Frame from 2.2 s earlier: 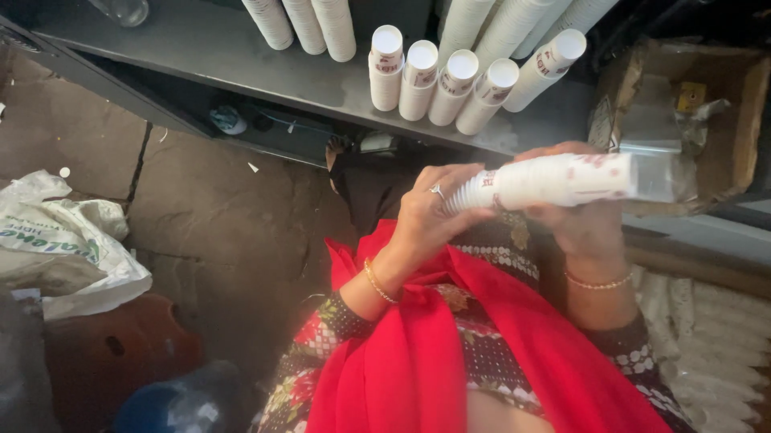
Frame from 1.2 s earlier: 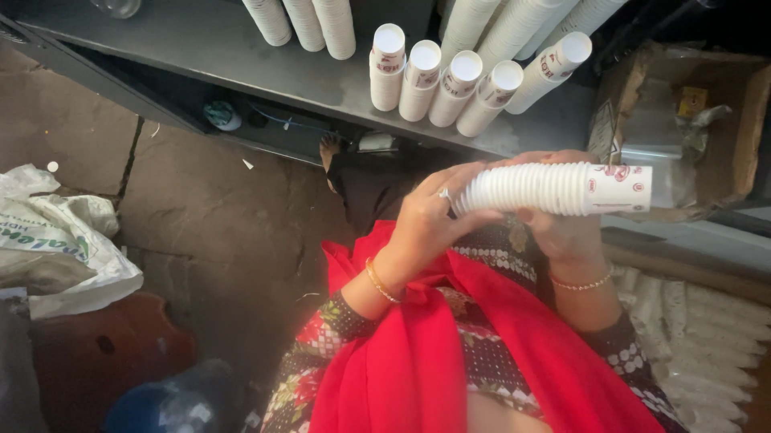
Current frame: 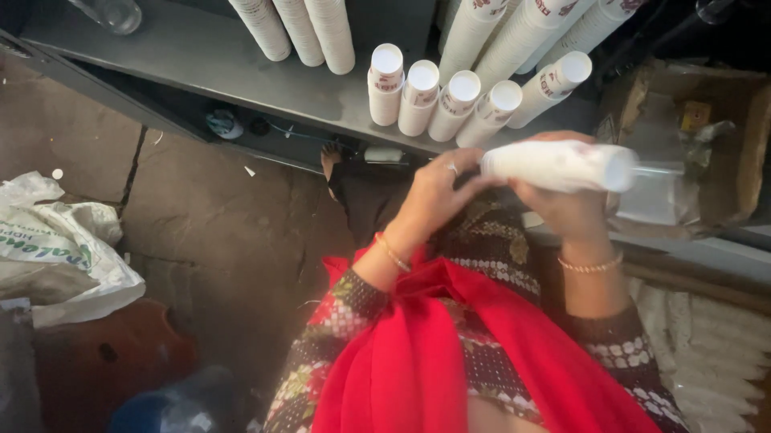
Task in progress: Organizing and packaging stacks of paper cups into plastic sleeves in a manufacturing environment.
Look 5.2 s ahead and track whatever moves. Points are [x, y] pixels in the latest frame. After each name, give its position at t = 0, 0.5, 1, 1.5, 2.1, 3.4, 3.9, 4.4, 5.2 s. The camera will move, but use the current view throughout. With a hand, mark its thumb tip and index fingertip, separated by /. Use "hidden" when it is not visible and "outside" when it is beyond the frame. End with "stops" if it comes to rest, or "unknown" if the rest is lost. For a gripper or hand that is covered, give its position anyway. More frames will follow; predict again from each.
short stack of paper cups: [557, 166] [518, 141] [490, 130] [494, 119] [487, 127] stops
short stack of paper cups: [549, 90] [549, 90] [549, 90] [549, 90] [544, 83] [526, 132] [527, 132] [537, 88] [537, 88]
stack of white paper cups: hidden hidden hidden hidden hidden hidden hidden outside [660, 72]
left hand: [491, 180]/[481, 153] [480, 149]/[477, 152] [472, 108]/[476, 94] [468, 149]/[468, 144] [466, 167]/[469, 166] [500, 160]/[495, 166] [515, 160]/[507, 185] [540, 169]/[518, 173] [554, 169]/[536, 140]
right hand: [510, 178]/[531, 145] [487, 163]/[507, 139] [469, 154]/[482, 126] [526, 128]/[540, 104] [545, 97]/[558, 84] [542, 143]/[566, 93] [526, 145]/[546, 109] outside [660, 68]/[713, 5]

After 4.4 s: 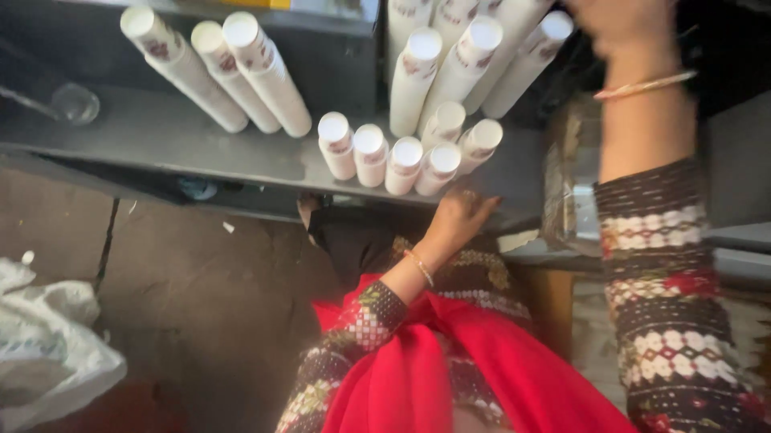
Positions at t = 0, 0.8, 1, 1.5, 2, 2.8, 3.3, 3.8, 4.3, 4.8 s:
stack of white paper cups: [506, 48] [576, 116] [572, 143] [542, 185] [530, 167] [623, 167] [483, 182] [488, 173] [487, 128] [487, 128]
small stack of paper cups: hidden hidden hidden hidden hidden hidden hidden [488, 172] [592, 56] hidden
left hand: [497, 204]/[478, 208] [509, 203]/[489, 177] [519, 212]/[500, 179] [480, 220]/[464, 213] [460, 209]/[458, 216] [500, 199]/[486, 206] [448, 220]/[442, 221] [465, 197]/[464, 211] [477, 205]/[459, 213] [492, 184]/[487, 181]
right hand: [548, 6]/outside [572, 116]/[606, 59] [579, 155]/[591, 104] [495, 224]/[511, 179] [477, 208]/[493, 179] [532, 194]/[559, 169] [455, 214]/[469, 191] [470, 193]/[484, 158] [573, 78]/[612, 25] outside

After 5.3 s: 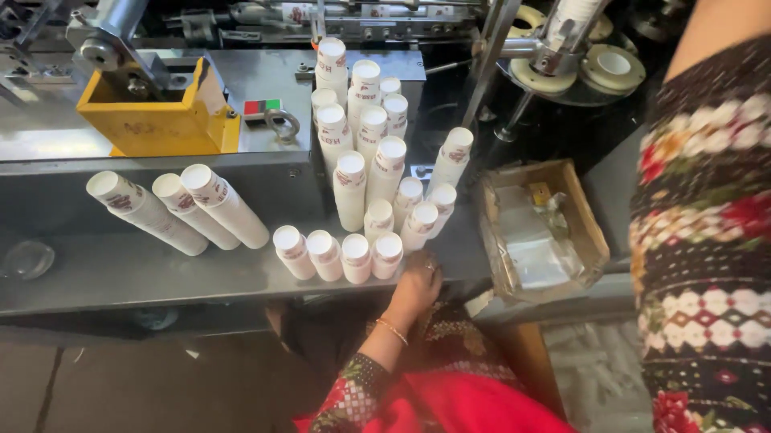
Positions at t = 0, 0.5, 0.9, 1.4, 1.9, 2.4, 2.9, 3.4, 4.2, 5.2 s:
stack of white paper cups: hidden hidden [404, 298] [427, 265] [416, 257] [419, 258] [393, 265] stops
short stack of paper cups: hidden hidden hidden hidden hidden hidden [460, 238] [433, 240] stops
clear plastic sleeve: hidden hidden hidden hidden hidden hidden hidden [501, 232] [459, 348] [488, 334]
left hand: [438, 270]/[437, 263] [432, 269]/[430, 262] [324, 297]/[349, 268] [408, 303]/[389, 293] [386, 298]/[382, 303] [396, 293]/[399, 303] [401, 312]/[396, 327] [397, 321]/[396, 331] [452, 314]/[444, 286] [385, 344]/[383, 327]

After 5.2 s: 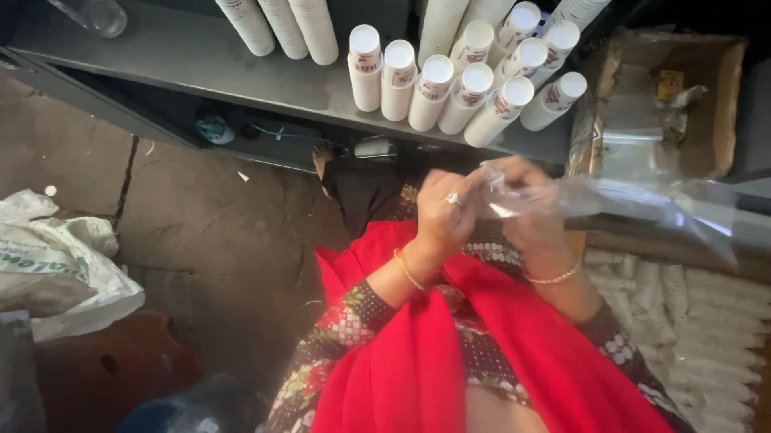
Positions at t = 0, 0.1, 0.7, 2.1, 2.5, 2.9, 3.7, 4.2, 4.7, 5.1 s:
stack of white paper cups: [519, 63] [519, 63] [519, 63] [519, 63] [519, 63] [519, 63] [519, 63] [506, 83] [496, 105] [496, 105]
stack of white paper cups: [499, 112] [499, 112] [499, 112] [563, 226] hidden hidden hidden hidden hidden hidden
clear plastic sleeve: [614, 204] [619, 185] [543, 216] [560, 221] hidden hidden hidden hidden hidden hidden
clear plastic sleeve: hidden hidden hidden hidden [626, 113] [636, 123] [508, 180] [479, 226] [495, 216] [493, 234]
left hand: [481, 186]/[489, 166] [467, 180]/[476, 162] [511, 211]/[509, 204] [537, 204]/[535, 193] [493, 175]/[493, 174] [494, 167]/[497, 169] [447, 139]/[449, 137] [473, 200]/[469, 194] [476, 191]/[486, 168] [475, 186]/[470, 201]
right hand: [497, 191]/[497, 185] [518, 194]/[514, 189] [520, 182]/[517, 173] [564, 240]/[572, 223] [613, 101]/[609, 94] [658, 92]/[656, 87] [628, 228]/[612, 218] [517, 80]/[534, 69] [500, 176]/[503, 141] [506, 192]/[509, 192]

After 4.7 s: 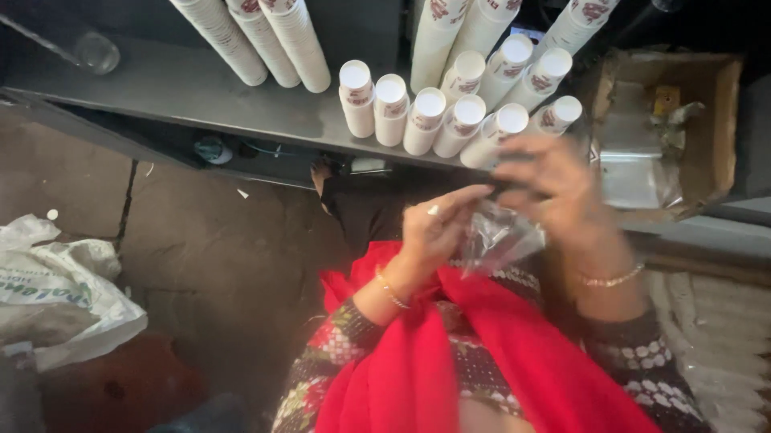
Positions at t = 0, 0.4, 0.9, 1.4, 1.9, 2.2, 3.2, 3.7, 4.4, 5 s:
stack of white paper cups: [494, 136] [494, 136] [494, 136] [477, 209] [505, 239] [569, 229] hidden hidden hidden hidden
short stack of paper cups: [538, 78] [538, 78] [538, 78] [538, 78] [538, 78] [538, 78] [538, 78] [538, 78] [492, 139] [487, 134]
clear plastic sleeve: [496, 238] [494, 256] [530, 167] [475, 212] [508, 226] [559, 227] hidden hidden hidden hidden
clear plastic sleeve: hidden hidden hidden hidden hidden hidden [628, 138] [496, 211] [488, 244] [507, 258]
left hand: [477, 213]/[485, 191] [475, 209]/[471, 224] [480, 162]/[488, 159] [457, 176]/[457, 174] [511, 216]/[516, 189] [523, 214]/[521, 202] [566, 191]/[570, 165] [440, 173]/[442, 171] [483, 234]/[474, 233] [468, 216]/[474, 219]
right hand: [500, 201]/[501, 167] [507, 215]/[509, 215] [525, 125]/[530, 128] [488, 157]/[486, 153] [563, 156]/[567, 151] [567, 239]/[580, 236] [615, 185]/[611, 187] [600, 252]/[590, 248] [507, 145]/[528, 129] [508, 207]/[502, 215]

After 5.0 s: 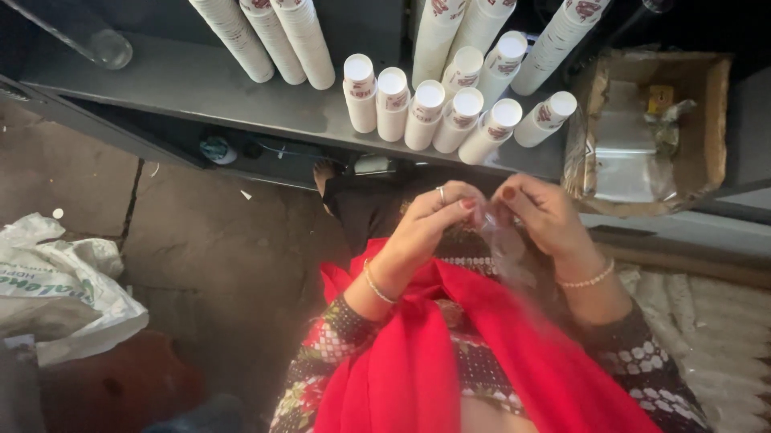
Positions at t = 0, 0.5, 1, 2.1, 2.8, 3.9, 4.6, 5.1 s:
short stack of paper cups: [490, 131] [490, 131] [486, 176] [654, 273] hidden hidden hidden hidden
clear plastic sleeve: [508, 250] [525, 210] [488, 173] [653, 270] hidden hidden hidden hidden
clear plastic sleeve: hidden hidden hidden hidden [641, 128] [478, 260] [486, 244] [507, 185]
left hand: [471, 209]/[477, 212] [489, 191]/[490, 188] [457, 178]/[462, 181] [511, 194]/[509, 191] [542, 176]/[543, 165] [468, 209]/[459, 211] [464, 210]/[466, 218] [465, 179]/[470, 176]
right hand: [510, 201]/[504, 209] [511, 155]/[514, 160] [488, 160]/[489, 154] [627, 210]/[626, 212] [628, 141]/[629, 147] [487, 233]/[482, 223] [496, 202]/[492, 213] [501, 145]/[502, 146]

